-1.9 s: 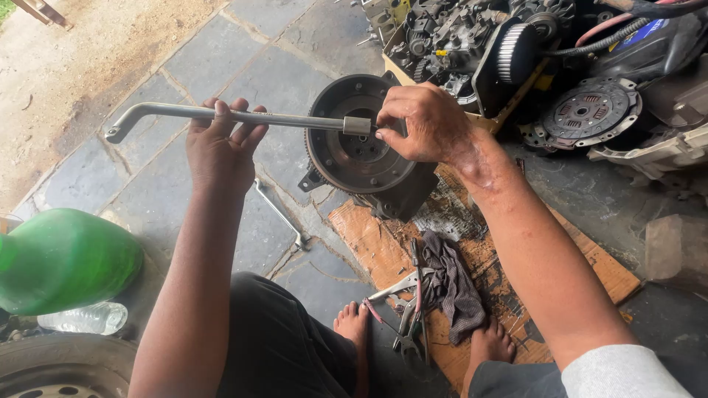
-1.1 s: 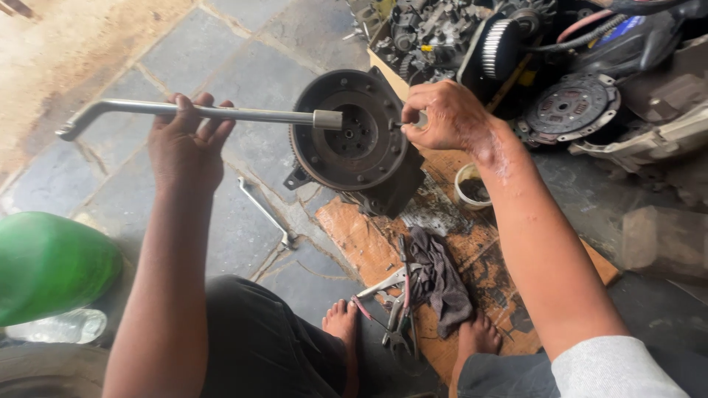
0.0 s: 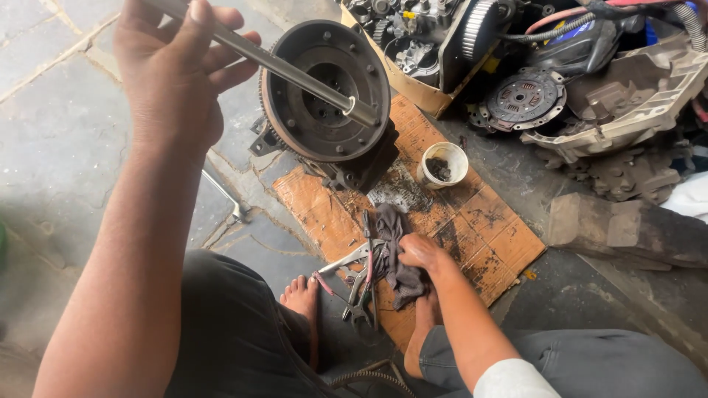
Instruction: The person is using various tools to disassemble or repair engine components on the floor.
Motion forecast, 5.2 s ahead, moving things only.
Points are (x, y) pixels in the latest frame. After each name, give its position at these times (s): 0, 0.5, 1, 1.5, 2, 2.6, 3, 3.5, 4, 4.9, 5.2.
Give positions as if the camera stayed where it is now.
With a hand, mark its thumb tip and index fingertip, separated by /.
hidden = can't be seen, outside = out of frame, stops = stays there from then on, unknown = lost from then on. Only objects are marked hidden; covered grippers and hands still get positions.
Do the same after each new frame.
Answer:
L-shaped socket wrench: (227, 39) (230, 43) (207, 16) (240, 26) (197, 24) (131, 67) (171, 222) (296, 209) (315, 200) stops
white plastic tub: (444, 165) (444, 165) (444, 165) (444, 165) (469, 203) (519, 238) stops
dirty grey rag: (400, 254) (398, 257) (395, 257) (395, 257) (395, 257) (395, 257) (395, 257) (411, 251) (412, 246) (421, 251) (421, 251)
left hand: (201, 2)/outside (211, 8)/outside outside (162, 24)/(185, 50) (164, 17)/(186, 18) (65, 71)/(87, 60) (143, 225)/(128, 222) (278, 225)/(276, 223) (278, 232)/(278, 232) (279, 236)/(275, 232) (115, 255)/(121, 243)
right hand: (404, 256)/(407, 252) (385, 255)/(391, 259) (462, 196)/(463, 194) (448, 183)/(444, 183) (494, 214)/(493, 210) (569, 211)/(572, 207) (393, 228)/(394, 224) (397, 250)/(402, 245) (390, 247)/(388, 243) (383, 265)/(395, 276) (387, 261)/(395, 271)

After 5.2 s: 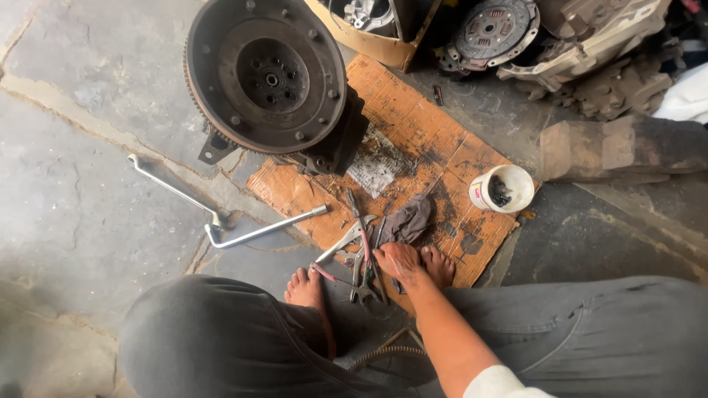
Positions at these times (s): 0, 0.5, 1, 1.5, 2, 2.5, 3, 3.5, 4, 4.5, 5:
long black screwdriver: (367, 245) (367, 245) (367, 245) (382, 236) (390, 242) (417, 229) (430, 283) (138, 201) (171, 258) (200, 256) (187, 260)
green-handled screwdriver: (377, 243) (377, 243) (377, 243) (377, 243) (393, 244) (410, 239) (403, 254) (481, 130) (396, 192) (376, 203) (373, 201)
left hand: (79, 333)/(83, 317) (95, 345)/(102, 327) (215, 335)/(217, 319) (339, 293)/(337, 281) (450, 309)/(426, 222) (388, 278)/(378, 219) (342, 219)/(344, 191) (122, 220)/(106, 216) (146, 271)/(132, 278) (175, 265)/(162, 289) (163, 271)/(157, 293)
right hand: (375, 251)/(386, 258) (374, 250)/(383, 254) (360, 262)/(376, 256) (372, 264)/(381, 260) (385, 252)/(388, 258) (400, 222)/(404, 223) (387, 249)/(385, 251) (439, 144)/(425, 140) (393, 205)/(384, 207) (374, 212)/(365, 209) (374, 211)/(362, 213)

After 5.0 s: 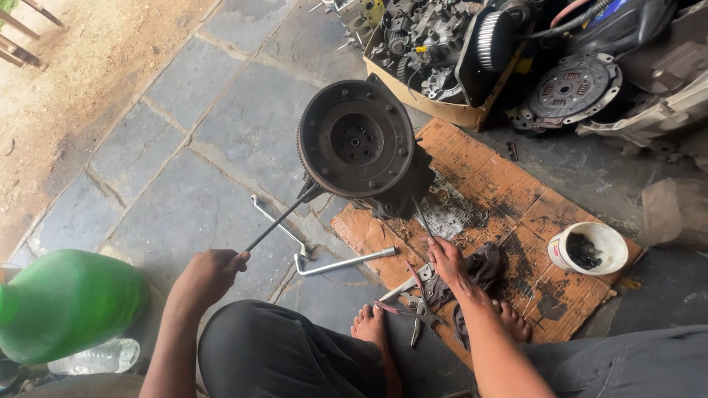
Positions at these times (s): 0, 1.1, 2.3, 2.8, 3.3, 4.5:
long black screwdriver: (257, 241) (257, 236) (243, 217) (210, 205) (265, 95) (269, 85)
green-handled screwdriver: (428, 230) (410, 221) (413, 215) (423, 219) (427, 217) (442, 213)
left hand: (246, 253)/(240, 271) (242, 250)/(237, 264) (234, 225)/(219, 238) (195, 223)/(174, 238) (252, 99)/(235, 106) (238, 79)/(233, 85)
right hand: (430, 240)/(420, 241) (410, 225)/(405, 231) (412, 221)/(419, 229) (419, 223)/(428, 229) (425, 222)/(433, 221) (441, 224)/(449, 234)

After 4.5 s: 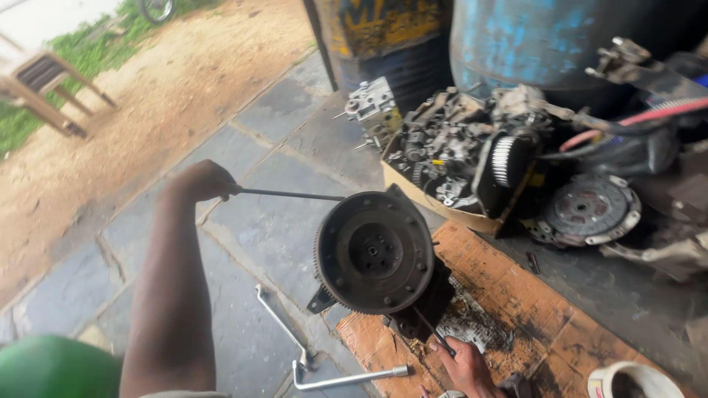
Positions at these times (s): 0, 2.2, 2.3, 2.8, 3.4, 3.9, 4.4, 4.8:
long black screwdriver: (265, 192) (255, 238) (246, 241) (258, 233) (245, 238) (228, 233) (232, 243) (227, 239)
green-handled screwdriver: (435, 332) hidden (459, 296) (448, 296) (444, 297) (439, 304) (428, 316) (434, 312)
left hand: (236, 189)/(230, 194) (217, 239)/(221, 235) (201, 240)/(207, 236) (187, 231)/(215, 230) (173, 230)/(199, 231) (164, 218)/(185, 223) (174, 226)/(189, 232) (167, 222)/(183, 228)

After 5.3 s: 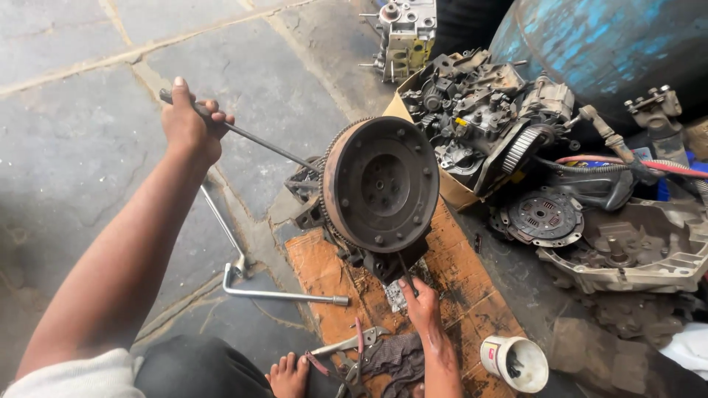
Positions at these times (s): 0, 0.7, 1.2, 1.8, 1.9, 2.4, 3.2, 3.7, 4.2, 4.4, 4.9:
long black screwdriver: (238, 130) (235, 118) (236, 131) (228, 114) (223, 123) (223, 120) (216, 121) (220, 128) (217, 116) (218, 121) (212, 114)
green-handled screwdriver: (408, 277) (412, 280) (405, 287) (401, 273) (401, 274) (404, 270) (402, 262) (406, 265) (405, 268) (410, 269) (410, 270)
left hand: (175, 70)/(191, 87) (170, 64)/(187, 83) (173, 75)/(190, 92) (170, 65)/(182, 80) (166, 64)/(177, 77) (164, 70)/(172, 78) (149, 73)/(164, 84) (155, 76)/(169, 85) (155, 68)/(166, 78) (158, 71)/(167, 79) (147, 61)/(160, 72)
right hand: (402, 282)/(400, 283) (403, 287)/(403, 288) (398, 291)/(397, 290) (396, 285)/(398, 284) (396, 280)/(402, 279) (400, 272)/(399, 273) (399, 269)/(403, 271) (397, 275)/(411, 268) (399, 281)/(409, 278) (398, 283)/(406, 285) (400, 282)/(410, 279)

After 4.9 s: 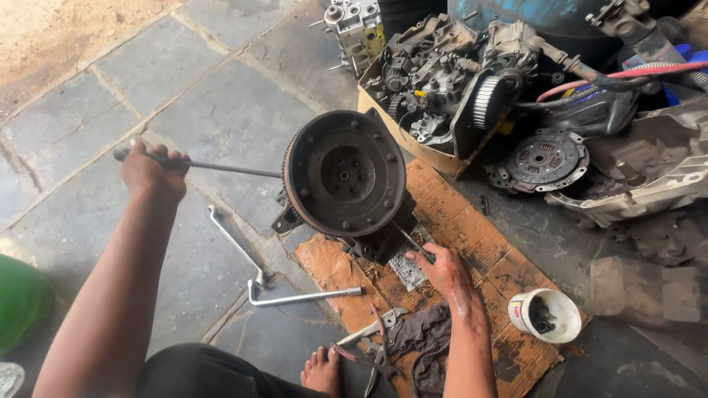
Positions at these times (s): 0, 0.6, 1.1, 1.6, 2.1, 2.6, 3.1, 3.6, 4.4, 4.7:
long black screwdriver: (198, 165) (197, 163) (196, 164) (193, 162) (194, 165) (133, 178) (179, 218) (217, 219) (403, 162) (377, 145)
green-handled screwdriver: (417, 245) (418, 250) (417, 246) (416, 248) (415, 247) (418, 252) (412, 247) (405, 249) (402, 238) (406, 240)
left hand: (132, 142)/(145, 146) (132, 138)/(142, 143) (132, 139)/(141, 142) (132, 139)/(140, 142) (135, 136)/(143, 140) (51, 142)/(51, 143) (103, 224)/(130, 214) (211, 196)/(200, 191) (399, 180)/(384, 174) (368, 153)/(363, 151)
right hand: (407, 259)/(422, 254) (411, 256)/(428, 246) (406, 255)/(422, 248) (406, 259)/(420, 258) (406, 257)/(417, 258) (413, 262)/(418, 262) (407, 264)/(410, 267) (408, 257)/(404, 270) (412, 253)/(400, 264) (413, 252)/(402, 264)

